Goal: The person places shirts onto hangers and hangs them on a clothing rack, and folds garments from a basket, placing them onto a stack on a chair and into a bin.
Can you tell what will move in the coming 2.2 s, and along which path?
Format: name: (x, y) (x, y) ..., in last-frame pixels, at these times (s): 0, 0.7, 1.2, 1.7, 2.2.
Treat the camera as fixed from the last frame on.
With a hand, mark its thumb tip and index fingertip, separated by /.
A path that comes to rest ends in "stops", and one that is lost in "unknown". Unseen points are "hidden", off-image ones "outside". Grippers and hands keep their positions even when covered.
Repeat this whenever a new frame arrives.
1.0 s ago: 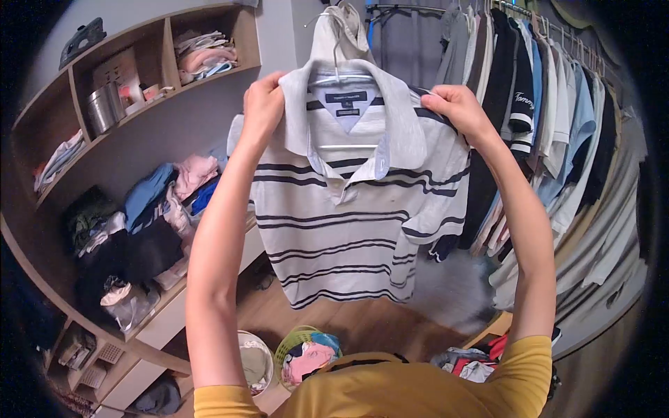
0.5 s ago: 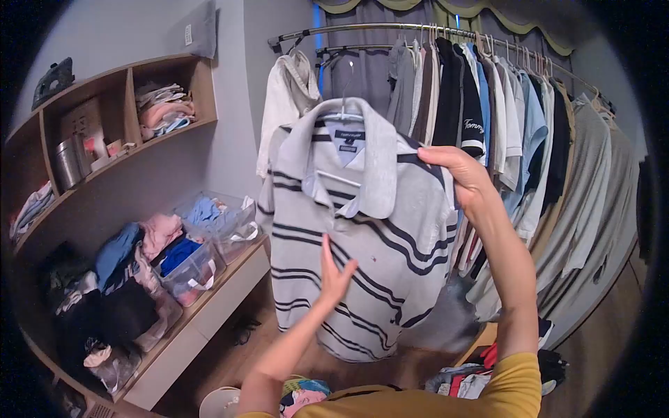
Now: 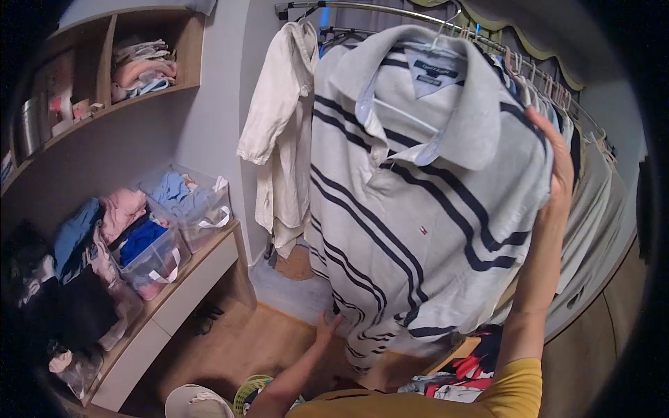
gray striped polo shirt on hanger: (413, 199) (405, 140) (404, 136) (403, 150) (409, 172)
left hand: (340, 316)/(327, 311) (356, 202)/(362, 199) (358, 187)/(367, 186) (362, 204)/(369, 208) (352, 238)/(356, 240)
right hand: (528, 112)/(520, 109) (473, 77)/(472, 79) (449, 73)/(451, 80) (433, 74)/(443, 79) (460, 98)/(461, 81)

